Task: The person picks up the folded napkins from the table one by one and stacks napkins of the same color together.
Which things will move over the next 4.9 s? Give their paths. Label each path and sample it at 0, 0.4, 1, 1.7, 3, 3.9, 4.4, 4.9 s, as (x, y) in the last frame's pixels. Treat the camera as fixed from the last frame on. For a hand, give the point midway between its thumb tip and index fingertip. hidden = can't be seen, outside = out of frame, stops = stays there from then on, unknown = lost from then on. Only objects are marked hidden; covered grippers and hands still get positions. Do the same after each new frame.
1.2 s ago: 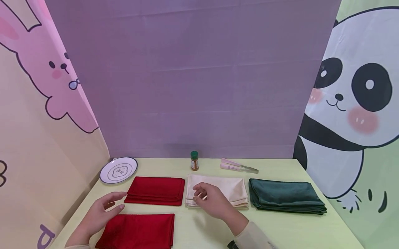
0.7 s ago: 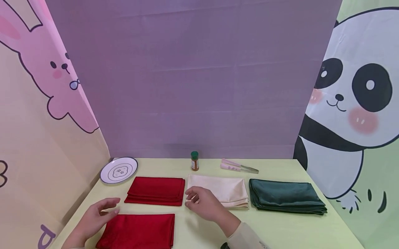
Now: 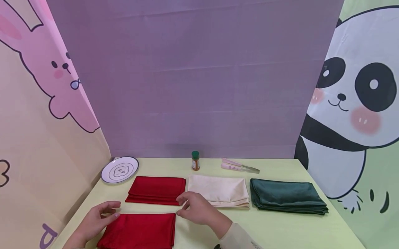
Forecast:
folded red napkin: (140, 230) (140, 230) (140, 230) (139, 230) (144, 224) (146, 221) (147, 217) (148, 213)
left hand: (132, 206) (131, 208) (129, 212) (128, 216) (131, 206) (133, 203) (129, 205) (133, 200)
right hand: (185, 204) (181, 209) (180, 213) (180, 215) (182, 206) (184, 199) (185, 196) (185, 195)

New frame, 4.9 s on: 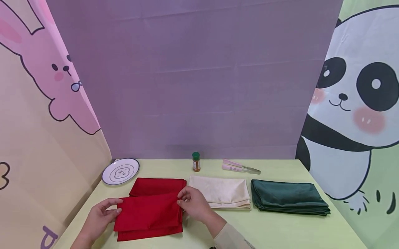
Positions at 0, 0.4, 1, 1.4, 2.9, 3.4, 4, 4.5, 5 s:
folded red napkin: (149, 215) (150, 211) (154, 202) (157, 195) (158, 187) (158, 188) stops
left hand: (134, 202) (136, 199) (141, 190) (143, 184) (144, 174) (145, 176) stops
right hand: (186, 197) (187, 195) (189, 190) (191, 184) (191, 180) (190, 183) (189, 184) stops

